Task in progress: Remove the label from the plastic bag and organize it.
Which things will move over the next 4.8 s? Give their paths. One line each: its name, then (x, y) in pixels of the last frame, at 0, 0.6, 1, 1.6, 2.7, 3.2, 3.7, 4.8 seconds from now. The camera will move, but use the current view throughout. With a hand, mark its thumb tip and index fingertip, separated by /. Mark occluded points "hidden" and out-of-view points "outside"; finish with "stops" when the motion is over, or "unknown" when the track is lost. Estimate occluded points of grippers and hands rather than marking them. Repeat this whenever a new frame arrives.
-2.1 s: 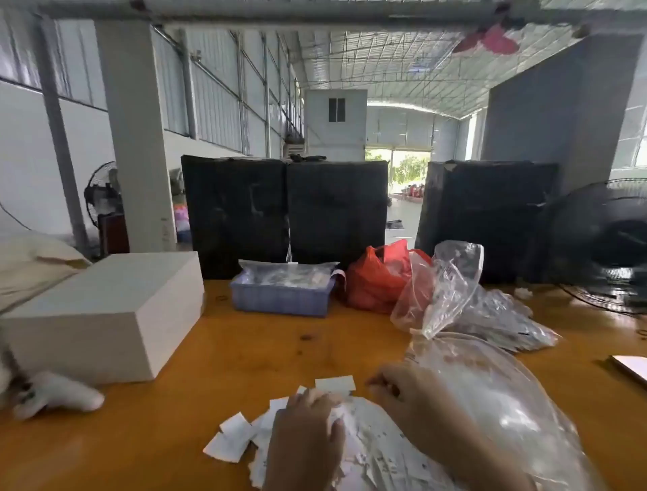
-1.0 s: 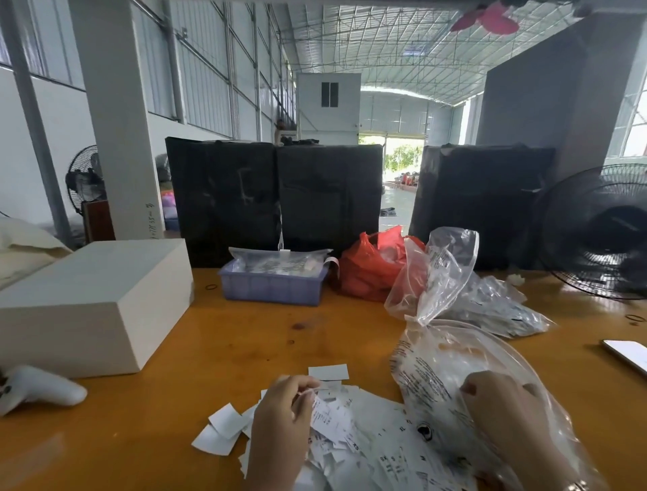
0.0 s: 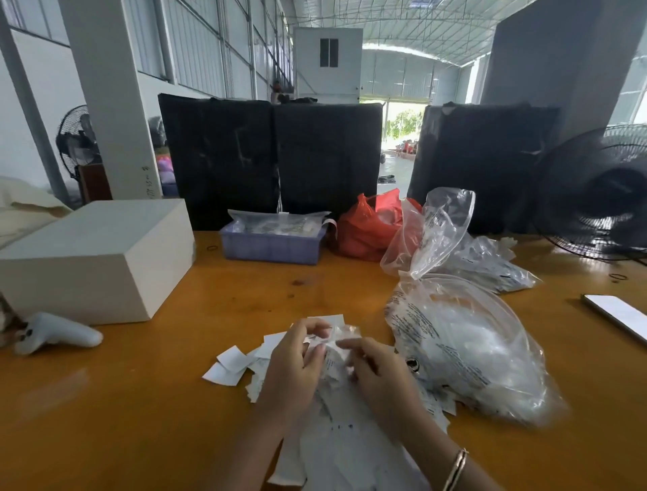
white printed label: (323, 350) (326, 381) (349, 353) (328, 356) (323, 383) (380, 325) (366, 341) (363, 348)
small clear plastic sleeve: (340, 339) (330, 346) (294, 316) (291, 315) (321, 346) (321, 352) (328, 354) (328, 354)
left hand: (324, 341)/(331, 325) (331, 332)/(341, 359) (299, 317)/(312, 334) (300, 319)/(313, 331) (320, 326)/(344, 336) (326, 337)/(322, 337) (348, 363)/(337, 365) (347, 364)/(334, 364)
right hand: (352, 352)/(331, 345) (337, 373)/(319, 336) (358, 353)/(353, 320) (336, 363)/(325, 341) (336, 383)/(321, 387) (373, 334)/(375, 309) (357, 344)/(360, 336) (355, 353)/(356, 339)

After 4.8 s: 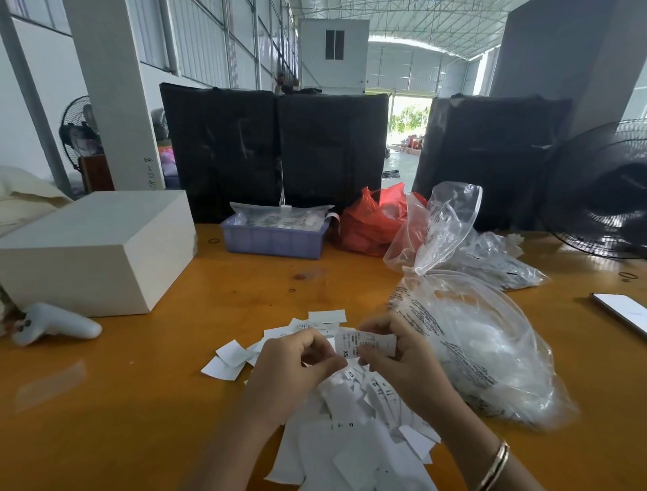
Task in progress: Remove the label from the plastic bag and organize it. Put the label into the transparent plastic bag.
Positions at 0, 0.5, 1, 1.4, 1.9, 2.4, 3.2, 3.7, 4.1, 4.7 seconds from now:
white printed label: (365, 344) (364, 355) (370, 331) (365, 338) (360, 340) (349, 351) (328, 354) (178, 356) (174, 367) (174, 367)
small clear plastic sleeve: (329, 349) (334, 358) (327, 347) (327, 347) (326, 345) (332, 354) (328, 354) (178, 356) (172, 366) (172, 366)
left hand: (348, 360)/(335, 360) (342, 355)/(344, 351) (344, 354)/(333, 350) (342, 353)/(332, 348) (339, 351)/(331, 346) (344, 352)/(338, 346) (331, 334)/(330, 325) (160, 352)/(170, 346) (256, 334)/(265, 321) (318, 351)/(327, 338)
right hand: (356, 349)/(358, 334) (352, 360)/(349, 357) (362, 332)/(369, 336) (358, 337)/(365, 342) (352, 343)/(360, 345) (347, 350)/(346, 337) (342, 352)/(347, 364) (399, 318)/(394, 317) (467, 295)/(455, 288) (466, 336)/(462, 357)

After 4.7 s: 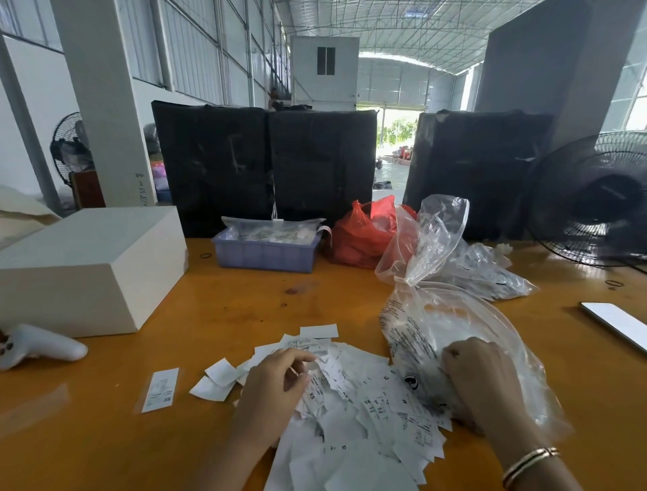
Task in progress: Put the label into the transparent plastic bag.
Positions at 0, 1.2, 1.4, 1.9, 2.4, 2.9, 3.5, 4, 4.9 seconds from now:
white printed label: hidden hidden hidden (350, 355) (349, 366) (334, 388) (339, 396) (356, 345) (353, 348)
small clear plastic sleeve: hidden (263, 359) (276, 358) (295, 339) (320, 364) (313, 341) (316, 383) (322, 378) (320, 373)
left hand: (309, 368)/(318, 355) (267, 363)/(265, 382) (280, 358)/(278, 379) (296, 343)/(298, 350) (317, 350)/(325, 350) (316, 349)/(324, 347) (320, 370)/(327, 364) (317, 378)/(329, 366) (322, 369)/(327, 361)
right hand: (456, 350)/(453, 371) (303, 401)/(301, 369) (318, 393)/(318, 391) (360, 350)/(352, 349) (345, 373)/(349, 332) (324, 377)/(318, 374) (329, 384)/(321, 378) (365, 350)/(371, 349) (358, 353)/(365, 351)

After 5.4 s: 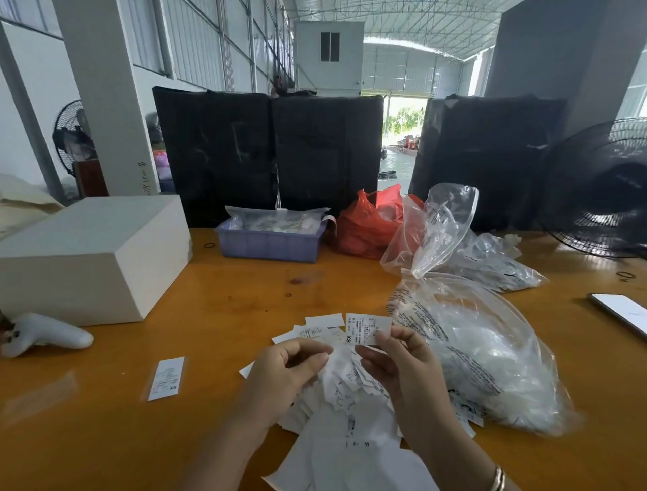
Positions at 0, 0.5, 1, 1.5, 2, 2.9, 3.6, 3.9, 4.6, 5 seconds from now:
white printed label: (368, 330) (350, 341) (357, 341) (355, 341) (352, 347) (357, 345) (356, 367) (342, 352) (327, 366) (324, 356)
left hand: (324, 353)/(333, 350) (329, 355)/(329, 349) (326, 349)/(327, 355) (331, 353)/(333, 348) (327, 349)/(334, 347) (330, 341)/(330, 340) (337, 357)/(338, 354) (333, 358)/(333, 348) (329, 341)/(330, 342) (319, 347)/(319, 341)
right hand: (372, 335)/(379, 335) (358, 343)/(364, 344) (364, 342)/(368, 332) (355, 352)/(359, 337) (345, 354)/(340, 351) (347, 351)/(345, 347) (346, 368)/(344, 366) (354, 349)/(353, 347) (340, 355)/(339, 361) (345, 357)/(342, 363)

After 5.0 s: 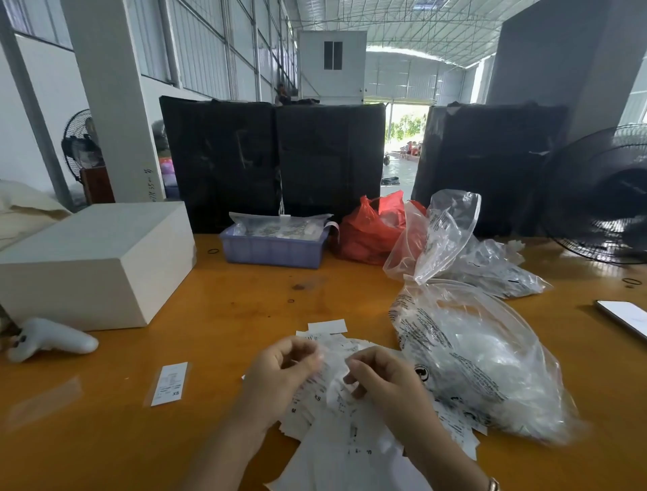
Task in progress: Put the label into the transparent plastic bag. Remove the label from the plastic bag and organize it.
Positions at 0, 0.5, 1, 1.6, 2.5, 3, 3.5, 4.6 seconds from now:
white printed label: (326, 362) (198, 376) (205, 387) stops
small clear plastic sleeve: (326, 360) (200, 374) (206, 384) stops
white printed label: hidden hidden hidden hidden (301, 351) (295, 340) (351, 369) (366, 338)
small clear plastic sleeve: hidden hidden hidden hidden hidden (455, 312) (264, 409) (365, 389)
left hand: (321, 353)/(321, 347) (189, 368)/(186, 355) (361, 384)/(337, 387) (340, 377)/(326, 384) (290, 335)/(295, 343) (286, 331)/(292, 346) (349, 365)/(351, 360) (351, 372)/(364, 371)
right hand: (347, 363)/(344, 369) (356, 359)/(353, 359) (445, 333)/(440, 320) (450, 337)/(449, 350) (474, 339)/(458, 328) (466, 317)/(462, 310) (362, 352)/(366, 336) (369, 343)/(352, 350)

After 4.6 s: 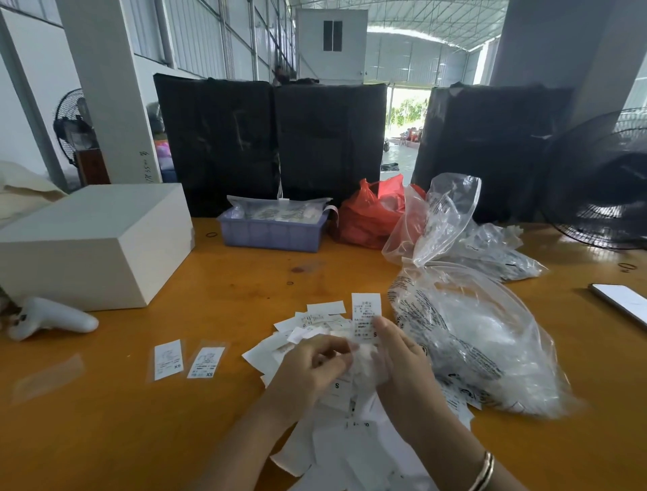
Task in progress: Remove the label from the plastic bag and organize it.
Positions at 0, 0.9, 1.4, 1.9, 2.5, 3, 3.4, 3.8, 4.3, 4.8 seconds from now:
white printed label: (366, 316) (380, 322) (367, 318) (373, 310) (390, 318) (373, 331) (371, 328) (360, 335) (373, 332) (370, 331)
small clear plastic sleeve: (364, 364) (318, 317) (333, 330) (334, 340) (336, 346) (338, 345) (337, 342) stops
left hand: (350, 349)/(363, 348) (325, 323)/(327, 336) (327, 330)/(333, 322) (334, 334)/(333, 336) (336, 343)/(344, 342) (343, 348)/(348, 340) (341, 346)/(346, 328) (337, 339)/(341, 326) (331, 336)/(338, 330) (334, 338)/(339, 331)
right hand: (369, 321)/(351, 327) (375, 325)/(373, 324) (366, 327)/(375, 305) (377, 325)/(379, 324) (369, 330)/(375, 306) (359, 326)/(357, 327) (368, 320)/(358, 316) (361, 328)/(354, 334) (385, 329)/(367, 329) (364, 329)/(368, 309)

